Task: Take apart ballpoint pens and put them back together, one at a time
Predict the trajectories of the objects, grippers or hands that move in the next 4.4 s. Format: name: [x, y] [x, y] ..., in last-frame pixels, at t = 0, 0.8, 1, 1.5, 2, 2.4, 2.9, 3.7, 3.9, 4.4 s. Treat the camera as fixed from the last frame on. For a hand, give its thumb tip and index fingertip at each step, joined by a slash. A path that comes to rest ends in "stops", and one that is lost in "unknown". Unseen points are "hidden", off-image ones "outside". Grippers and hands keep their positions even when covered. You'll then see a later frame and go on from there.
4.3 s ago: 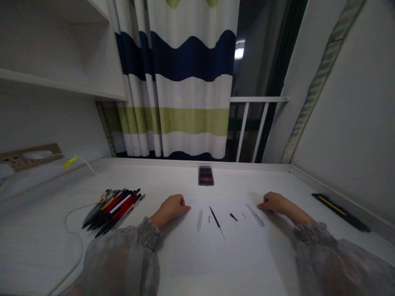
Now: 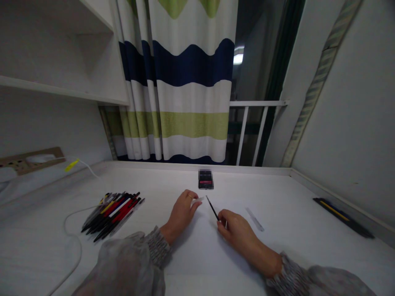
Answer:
black ink refill: [215, 214] [213, 215] [213, 215] [213, 215] [209, 209] [206, 206] [206, 207] [205, 208] [205, 209] hidden
clear front pen barrel: [196, 201] [194, 199] [195, 199] [206, 212] [210, 212] [202, 207] [202, 208] [201, 209] [201, 210] [201, 214]
black pen clicker: hidden hidden hidden hidden hidden [232, 220] [211, 214] [211, 211] [212, 211] [214, 214]
small white pen cam: hidden hidden hidden hidden hidden [243, 218] hidden hidden hidden [220, 216]
left hand: [200, 203]/[199, 201] [196, 201]/[197, 199] [196, 201]/[198, 200] [205, 214]/[213, 212] [213, 218]/[214, 220] [208, 208]/[209, 210] [215, 218]/[215, 217] [209, 212]/[209, 213] [209, 212]/[209, 213] [210, 216]/[211, 213]
right hand: [220, 223]/[218, 224] [220, 224]/[216, 225] [220, 223]/[216, 225] [219, 217]/[214, 214] [219, 213]/[217, 210] [236, 204]/[236, 208] [225, 217]/[222, 220] [237, 211]/[239, 209] [243, 215]/[244, 216] [222, 218]/[220, 220]

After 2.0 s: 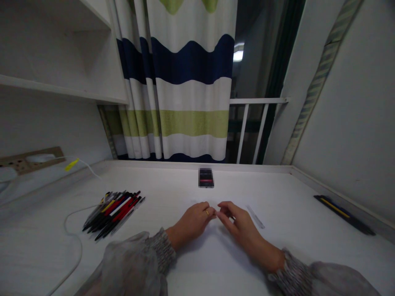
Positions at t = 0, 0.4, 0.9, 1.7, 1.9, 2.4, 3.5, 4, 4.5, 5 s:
clear front pen barrel: [211, 210] [203, 205] [202, 206] [202, 207] [201, 208] [202, 212] [204, 213] [203, 214] [200, 209] [200, 208]
black pen clicker: hidden [233, 218] [211, 213] [212, 209] [212, 209] [215, 212] [212, 213] [210, 215] [208, 209] [209, 208]
small white pen cam: hidden [243, 216] hidden hidden hidden [220, 214] [215, 215] [215, 215] [213, 210] [213, 209]
clear rear pen barrel with clip: [256, 217] [256, 217] [256, 217] [256, 217] [256, 217] [256, 217] [256, 217] [256, 217] [244, 215] [232, 213]
left hand: [214, 216]/[214, 218] [209, 206]/[209, 208] [216, 216]/[216, 215] [210, 210]/[210, 211] [209, 210]/[209, 211] [211, 214]/[212, 211] [212, 218]/[214, 211] [213, 218]/[215, 214] [209, 212]/[209, 204] [209, 211]/[209, 202]
right hand: [220, 211]/[218, 208] [237, 202]/[237, 206] [225, 215]/[223, 218] [238, 209]/[239, 207] [244, 213]/[245, 214] [223, 216]/[221, 218] [220, 216]/[217, 215] [219, 218]/[218, 218] [245, 205]/[249, 206] [231, 211]/[229, 213]

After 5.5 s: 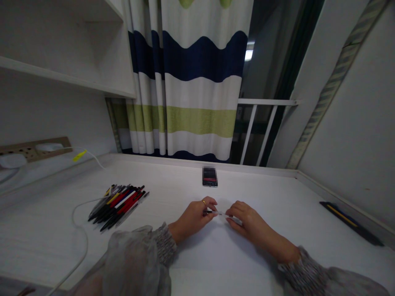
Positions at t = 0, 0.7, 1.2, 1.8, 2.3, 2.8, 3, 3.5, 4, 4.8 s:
black ink refill: hidden hidden hidden [213, 206] [217, 212] [219, 215] [218, 213] stops
black pen clicker: [216, 213] hidden hidden [237, 211] hidden hidden hidden hidden [234, 211] [236, 215]
clear rear pen barrel with clip: [234, 219] [227, 210] [228, 207] [231, 211] [230, 216] [229, 217] [230, 215] stops
left hand: [216, 215]/[217, 206] [218, 215]/[215, 202] [210, 202]/[209, 203] [210, 206]/[213, 205] [215, 217]/[216, 213] [216, 218]/[217, 215] [215, 217]/[216, 214] [214, 213]/[212, 211] stops
right hand: [228, 219]/[225, 218] [228, 214]/[226, 215] [228, 208]/[227, 209] [229, 211]/[227, 211] [225, 217]/[220, 214] [227, 220]/[221, 215] [225, 217]/[220, 215] [226, 213]/[225, 213] [227, 214]/[224, 205] [228, 215]/[224, 207]

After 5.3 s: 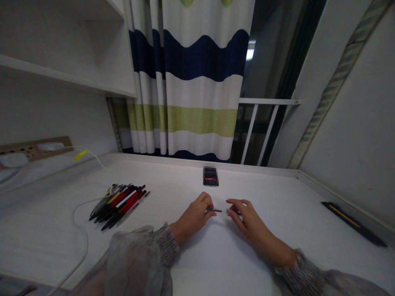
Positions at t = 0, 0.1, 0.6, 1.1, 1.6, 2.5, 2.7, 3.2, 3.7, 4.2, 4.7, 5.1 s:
clear front pen barrel: [212, 210] [212, 210] [212, 209] [212, 207] [214, 203] [263, 215] [262, 218] [261, 215] [259, 212] [236, 191] [214, 198] hidden
black pen clicker: [237, 214] [237, 214] [237, 213] [237, 211] [244, 206] [281, 187] [281, 192] [282, 190] [283, 189] [272, 199] [235, 187] [232, 188]
clear rear pen barrel with clip: [232, 213] [232, 213] [232, 213] [232, 211] [237, 205] [275, 196] [274, 199] [276, 197] [275, 196] [262, 197] [228, 191] [226, 192]
white sheet of paper: [229, 234] [229, 234] [229, 234] [229, 234] [229, 234] [229, 234] [228, 233] [235, 240] stops
left hand: [215, 214]/[213, 211] [215, 214]/[213, 211] [214, 213]/[212, 211] [214, 212]/[214, 208] [207, 207]/[208, 204] [208, 211]/[200, 197] [210, 216]/[201, 197] [210, 218]/[204, 206] [211, 218]/[204, 206] [213, 218]/[205, 203] stops
right hand: [228, 214]/[225, 204] [228, 216]/[224, 204] [228, 215]/[225, 211] [229, 213]/[228, 212] [234, 207]/[234, 207] [278, 181]/[272, 188] [276, 184]/[270, 185] [280, 184]/[272, 186] [276, 183]/[277, 192] [246, 190]/[246, 193] [209, 193]/[211, 199] [209, 197]/[213, 202]

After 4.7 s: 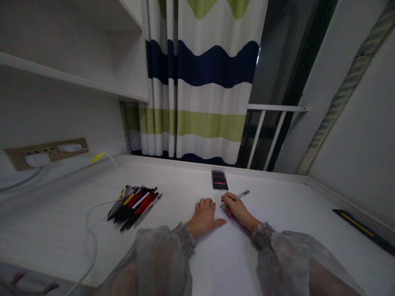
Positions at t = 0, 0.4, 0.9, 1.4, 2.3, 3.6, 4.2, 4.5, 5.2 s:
clear front pen barrel: [226, 201] hidden hidden hidden [234, 196] [327, 208] hidden hidden hidden
black pen clicker: [248, 192] [244, 193] [242, 193] [240, 192] [256, 205] hidden hidden hidden hidden
clear rear pen barrel with clip: [241, 195] [239, 195] [238, 196] [237, 194] [252, 201] hidden hidden hidden hidden
left hand: [227, 221]/[217, 206] [227, 221]/[217, 206] [226, 221]/[218, 206] [226, 221]/[217, 207] [225, 222]/[217, 206] [213, 214]/[209, 201] [212, 212]/[209, 201] [212, 212]/[209, 201] [181, 193]/[181, 189]
right hand: [221, 196]/[224, 203] [221, 201]/[225, 206] [221, 202]/[225, 205] [222, 202]/[226, 206] [228, 194]/[227, 196] [328, 211]/[327, 217] [354, 222]/[347, 223] [353, 220]/[346, 224] [298, 195]/[296, 195]

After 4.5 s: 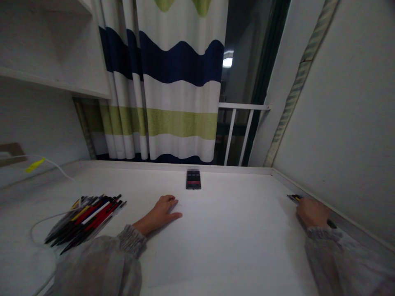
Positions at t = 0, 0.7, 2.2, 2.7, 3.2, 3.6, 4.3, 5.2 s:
clear ballpoint pen: [107, 219] hidden [200, 201] [204, 204] [202, 204] [202, 202] [201, 204] [197, 203]
left hand: [180, 214]/[179, 203] [146, 198]/[147, 194] [190, 211]/[187, 198] [189, 207]/[189, 211] [187, 206]/[186, 213] [185, 203]/[184, 215] stops
right hand: [302, 203]/[297, 207] [258, 186]/[258, 186] [216, 196]/[218, 205] [216, 195]/[221, 209] [215, 198]/[217, 207] [218, 194]/[215, 198] [215, 200]/[217, 197] [217, 201]/[218, 197]

